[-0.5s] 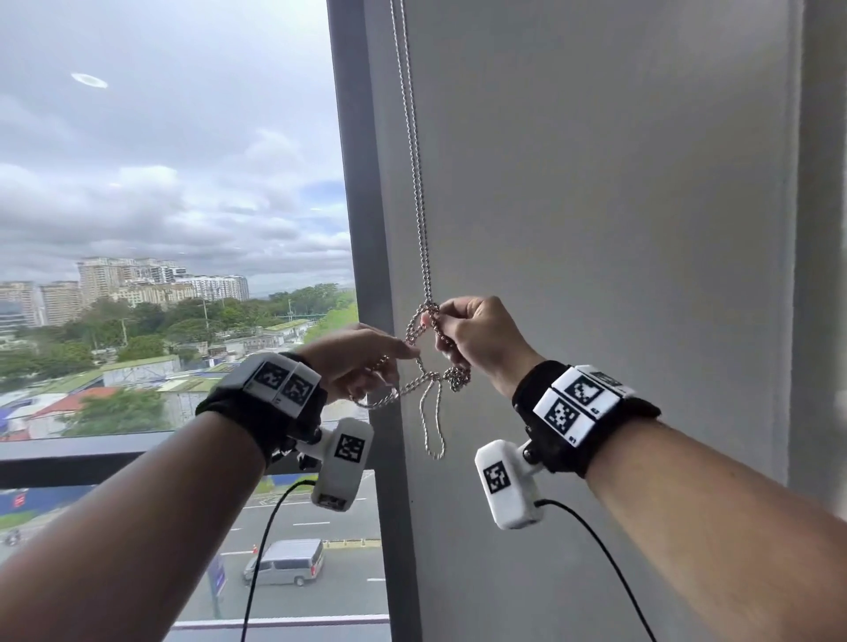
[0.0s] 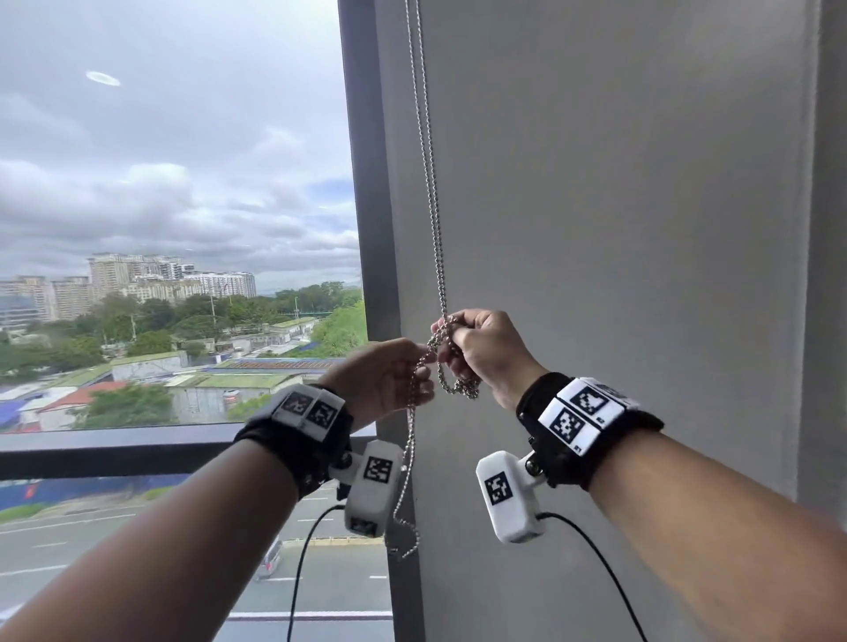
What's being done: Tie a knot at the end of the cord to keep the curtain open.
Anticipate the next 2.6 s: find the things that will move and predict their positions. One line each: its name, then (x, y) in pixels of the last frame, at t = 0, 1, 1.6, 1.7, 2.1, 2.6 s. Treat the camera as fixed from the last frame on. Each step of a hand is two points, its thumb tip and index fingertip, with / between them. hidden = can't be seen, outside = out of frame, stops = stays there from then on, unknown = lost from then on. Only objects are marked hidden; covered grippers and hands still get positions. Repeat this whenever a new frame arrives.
silver beaded curtain cord: (443, 334) (452, 375) (445, 386) (443, 385) (443, 388) (439, 382)
left hand: (426, 355)/(434, 362) (445, 372)/(450, 388) (448, 405)/(460, 404) (451, 408)/(462, 411) (454, 418)/(468, 423) (449, 409)/(461, 414)
right hand: (454, 328)/(437, 334) (450, 343)/(443, 359) (442, 358)/(442, 360) stops

